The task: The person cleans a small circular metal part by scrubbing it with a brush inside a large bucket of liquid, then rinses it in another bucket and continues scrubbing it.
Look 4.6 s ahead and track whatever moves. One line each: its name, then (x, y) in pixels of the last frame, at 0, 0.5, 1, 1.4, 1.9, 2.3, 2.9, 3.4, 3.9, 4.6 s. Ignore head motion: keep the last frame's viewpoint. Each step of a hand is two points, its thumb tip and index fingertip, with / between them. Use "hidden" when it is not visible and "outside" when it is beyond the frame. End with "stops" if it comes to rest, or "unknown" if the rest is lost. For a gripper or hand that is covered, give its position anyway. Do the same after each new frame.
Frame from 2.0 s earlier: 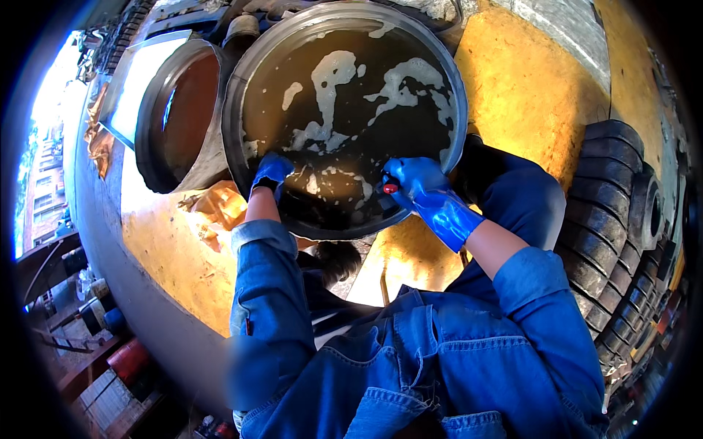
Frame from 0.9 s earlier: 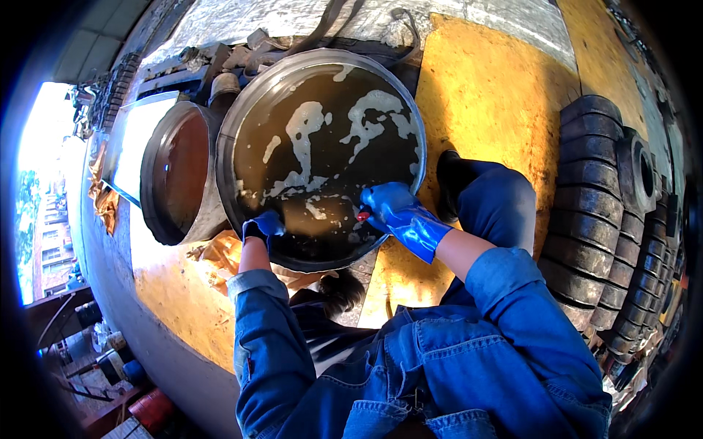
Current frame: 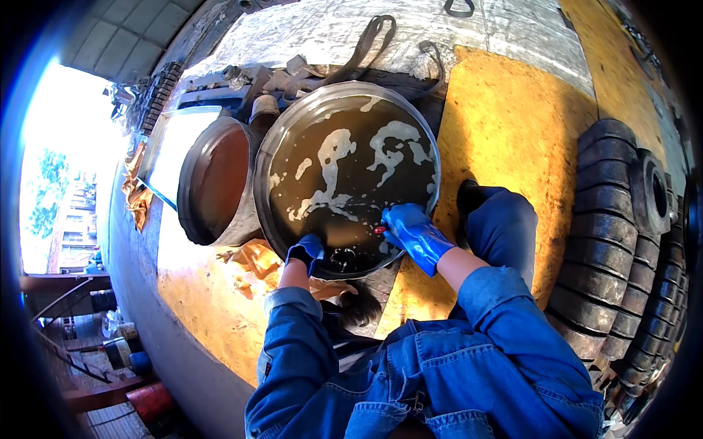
brush with red-tipped black handle: (380, 228) (375, 224) (379, 212) (351, 213) (361, 201) (377, 175) (363, 216) (371, 193) (373, 203) (366, 241)
small perforated metal disc: hidden hidden hidden (332, 238) (335, 229) (349, 216) (339, 215) (348, 207) (354, 208) (377, 88)
left hand: (321, 257)/(321, 247) (329, 253)/(328, 253) (339, 247)/(337, 246) (343, 239)/(346, 228) (336, 231)/(336, 219) (345, 218)/(348, 209) (329, 214)/(338, 208) (339, 206)/(345, 199) (349, 209)/(351, 209) (372, 87)/(376, 89)
right hand: (394, 234)/(393, 227) (389, 234)/(387, 225) (383, 222)/(385, 220) (340, 226)/(340, 222) (354, 207)/(365, 206) (362, 189)/(369, 190) (357, 219)/(358, 215) (360, 212)/(368, 212) (381, 214)/(384, 210) (392, 246)/(388, 240)

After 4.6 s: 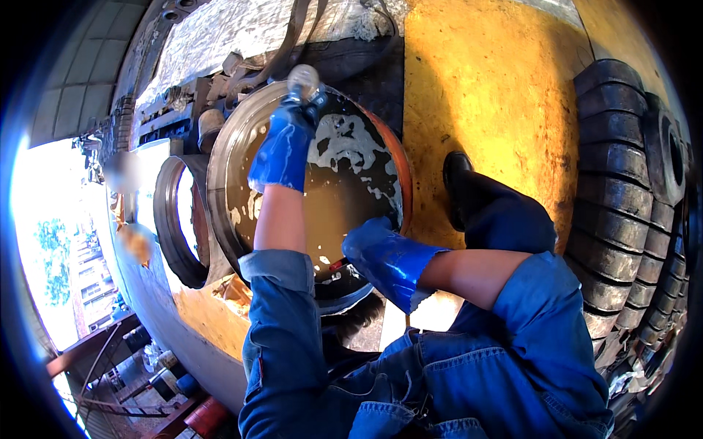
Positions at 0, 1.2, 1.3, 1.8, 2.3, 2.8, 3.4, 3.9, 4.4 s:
brush with red-tipped black handle: (339, 263) (336, 184) (334, 194) (337, 212) (329, 233) (328, 230) (285, 222) (297, 228) (319, 219)
small perforated metal disc: (303, 80) (307, 187) (310, 195) (294, 150) (297, 97) (284, 128) (288, 252) (284, 244) (301, 242)
left hand: (296, 82)/(302, 81) (309, 197)/(307, 181) (298, 198)/(295, 178) (292, 142)/(295, 138) (297, 87)/(296, 89) (271, 127)/(284, 128) (286, 259)/(293, 251) (285, 252)/(293, 244) (292, 252)/(306, 244)
right hand: (368, 263)/(363, 255) (315, 210)/(318, 203) (328, 212)/(331, 202) (349, 222)/(355, 226) (350, 234)/(349, 230) (344, 236)/(347, 233) (271, 239)/(281, 239) (287, 237)/(298, 235) (308, 241)/(318, 235)

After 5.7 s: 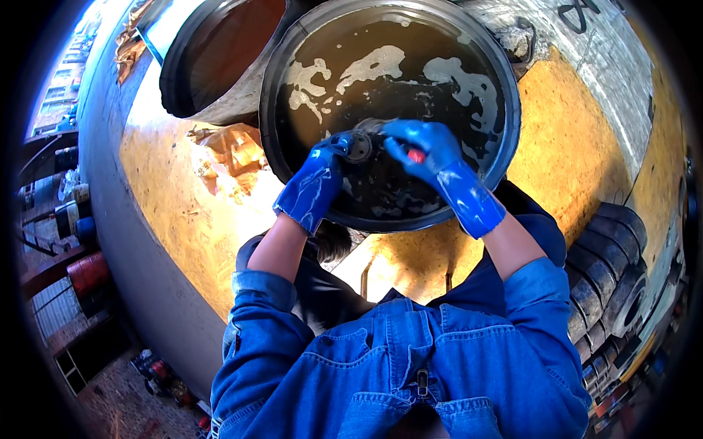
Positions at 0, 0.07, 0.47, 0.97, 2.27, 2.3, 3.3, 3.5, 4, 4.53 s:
brush with red-tipped black handle: (398, 144) (404, 135) (412, 140) (409, 145) (410, 150) (409, 151) (407, 149) (399, 153) (397, 152) (395, 140)
small perforated metal disc: (356, 147) (361, 147) (364, 156) (380, 172) (222, 123) (208, 134) hidden hidden hidden hidden
left hand: (348, 134)/(363, 131) (351, 135)/(365, 132) (349, 131)/(372, 140) (366, 134)/(388, 157) (224, 135)/(226, 125) (207, 141)/(214, 132) (351, 139)/(345, 126) (345, 155)/(344, 142) (347, 159)/(345, 148) (365, 165)/(368, 158)
right hand: (389, 142)/(381, 131) (399, 136)/(394, 126) (396, 152)/(390, 146) (394, 144)/(396, 146) (396, 151)/(393, 145) (397, 150)/(395, 145) (404, 152)/(401, 147) (401, 154)/(401, 150) (401, 158)/(400, 145) (406, 151)/(404, 139)

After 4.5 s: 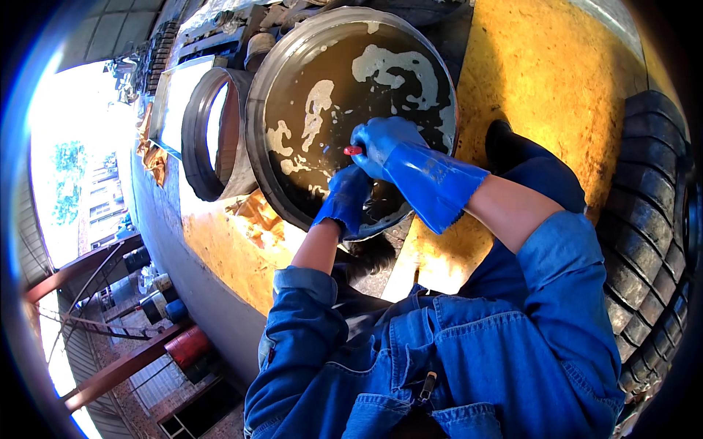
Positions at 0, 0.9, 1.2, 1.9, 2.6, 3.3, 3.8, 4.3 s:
brush with red-tipped black handle: (355, 150) (340, 145) (343, 139) (350, 160) (369, 130) (368, 162) (354, 157) (362, 159)
small perforated metal disc: hidden hidden (334, 165) (346, 155) (341, 156) (356, 169) (346, 164) (353, 166)
left hand: (372, 176)/(373, 168) (345, 173)/(348, 161) (335, 171)/(339, 162) (329, 152)/(348, 145) (326, 155)/(337, 150) (341, 156)/(358, 157) (330, 161)/(343, 150) (340, 160)/(352, 151)
right hand: (366, 155)/(365, 145) (326, 154)/(335, 153) (331, 151)/(333, 152) (339, 168)/(336, 162) (358, 134)/(357, 132) (372, 159)/(362, 156) (345, 170)/(338, 165) (354, 162)/(347, 157)

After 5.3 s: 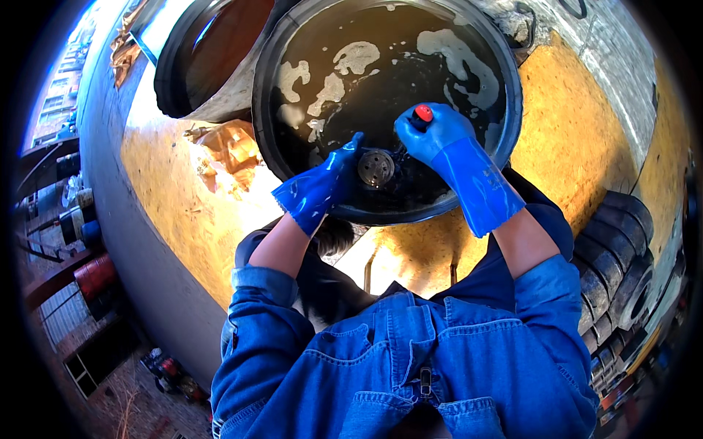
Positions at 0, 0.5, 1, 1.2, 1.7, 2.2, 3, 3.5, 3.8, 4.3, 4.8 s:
brush with red-tipped black handle: (417, 122) (410, 122) (417, 116) (413, 120) (412, 123) (414, 131) (417, 111) (415, 107) (413, 112) (406, 112) (396, 113)
small perforated metal disc: (376, 168) (364, 150) (321, 116) (307, 104) (285, 117) (205, 170) hidden hidden hidden hidden hidden
left hand: (359, 130)/(386, 151) (351, 126)/(372, 132) (325, 112)/(328, 96) (306, 107)/(309, 93) (288, 115)/(283, 104) (187, 173)/(190, 169) (352, 154)/(344, 133) (338, 148)/(336, 141) (327, 145)/(326, 142) (305, 156)/(306, 151) (340, 146)/(344, 137)
right hand: (406, 122)/(414, 129) (394, 122)/(393, 120) (402, 115)/(399, 115) (397, 120)/(396, 118) (398, 124)/(396, 118) (400, 129)/(398, 125) (406, 113)/(404, 105) (408, 111)/(411, 110) (407, 116)/(407, 115) (406, 118)/(404, 117) (381, 122)/(381, 125)

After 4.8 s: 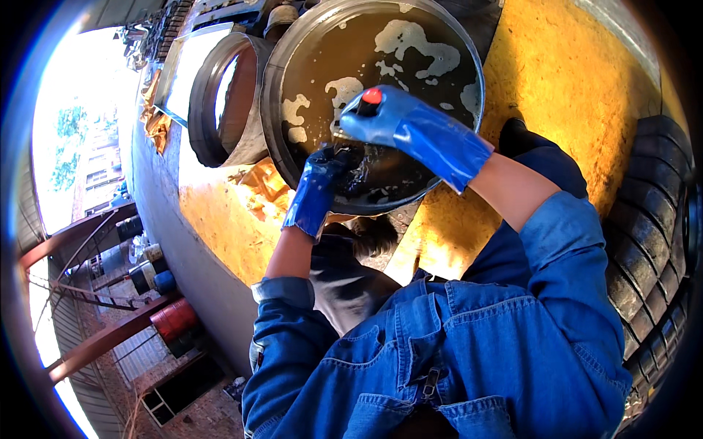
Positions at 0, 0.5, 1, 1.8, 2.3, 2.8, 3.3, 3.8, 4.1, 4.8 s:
brush with red-tipped black handle: (361, 114) (361, 128) (368, 128) (393, 118) (392, 118) (406, 116) (403, 152) (394, 155) (409, 125) (368, 132)
small perforated metal disc: (349, 153) (345, 153) (365, 149) (346, 129) (355, 127) (376, 112) (416, 0) outside (400, 5) (353, 145)
left hand: (346, 156)/(350, 148) (346, 152)/(350, 143) (345, 141)/(362, 137) (347, 135)/(345, 125) (354, 133)/(360, 119) (373, 119)/(380, 118) (411, 0)/outside (407, 17)/(403, 13) (396, 3)/(401, 6) (325, 125)/(354, 134)
right hand: (348, 126)/(356, 128) (346, 140)/(356, 140) (354, 134)/(352, 130) (370, 136)/(376, 135) (370, 137)/(376, 134) (396, 126)/(409, 126) (415, 160)/(417, 160) (405, 158)/(408, 161) (409, 120)/(411, 129) (375, 131)/(382, 122)

